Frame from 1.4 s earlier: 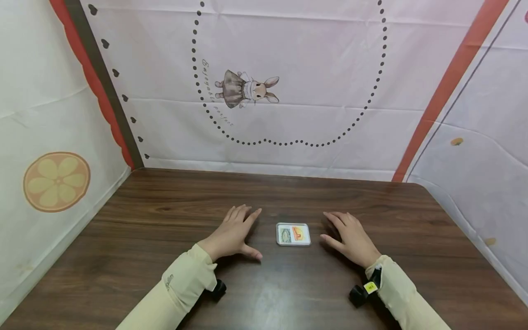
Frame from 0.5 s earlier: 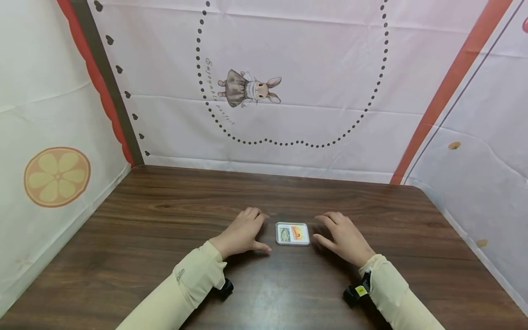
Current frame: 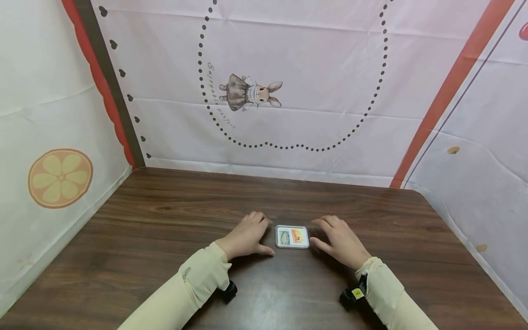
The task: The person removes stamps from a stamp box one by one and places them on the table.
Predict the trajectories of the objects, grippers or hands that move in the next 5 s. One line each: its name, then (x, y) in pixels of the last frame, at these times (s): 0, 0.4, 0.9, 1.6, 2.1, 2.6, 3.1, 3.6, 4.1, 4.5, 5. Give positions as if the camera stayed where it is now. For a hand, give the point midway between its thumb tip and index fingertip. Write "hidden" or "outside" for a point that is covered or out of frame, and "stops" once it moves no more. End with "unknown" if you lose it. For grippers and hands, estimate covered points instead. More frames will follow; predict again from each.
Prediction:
right hand: (308, 232) (308, 233) (306, 234) (305, 232) (302, 232) (296, 232) (292, 237) (292, 237) (292, 237) (294, 237) (298, 235)

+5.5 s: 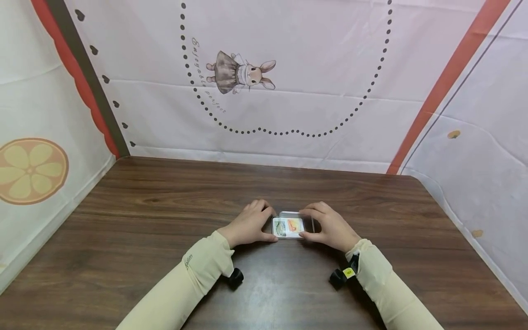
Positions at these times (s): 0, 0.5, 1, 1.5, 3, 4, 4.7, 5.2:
clear plastic box lid: (297, 222) (297, 221) (301, 222) (306, 222) hidden (315, 219) (321, 221) (324, 219)

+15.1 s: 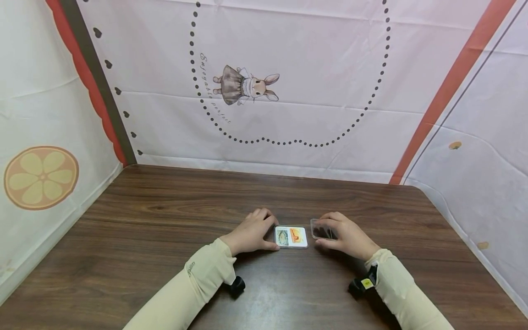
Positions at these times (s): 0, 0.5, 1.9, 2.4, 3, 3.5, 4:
right hand: (312, 235) (310, 236) (306, 237) (304, 237) (302, 237) (300, 237) (297, 237)

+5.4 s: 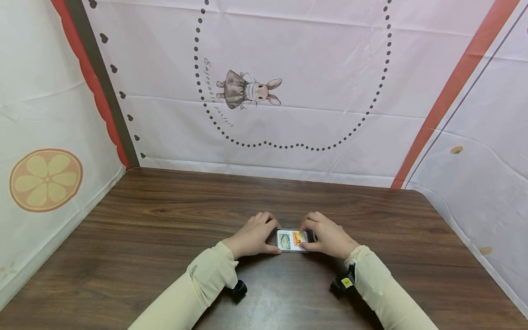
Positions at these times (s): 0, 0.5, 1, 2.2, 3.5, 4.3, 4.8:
orange and yellow stamp: (299, 239) (299, 239) (299, 239) (300, 239) (305, 240) (312, 242) (314, 244)
right hand: (297, 241) (298, 240) (298, 242) (299, 241) (304, 242) (312, 244) (314, 246)

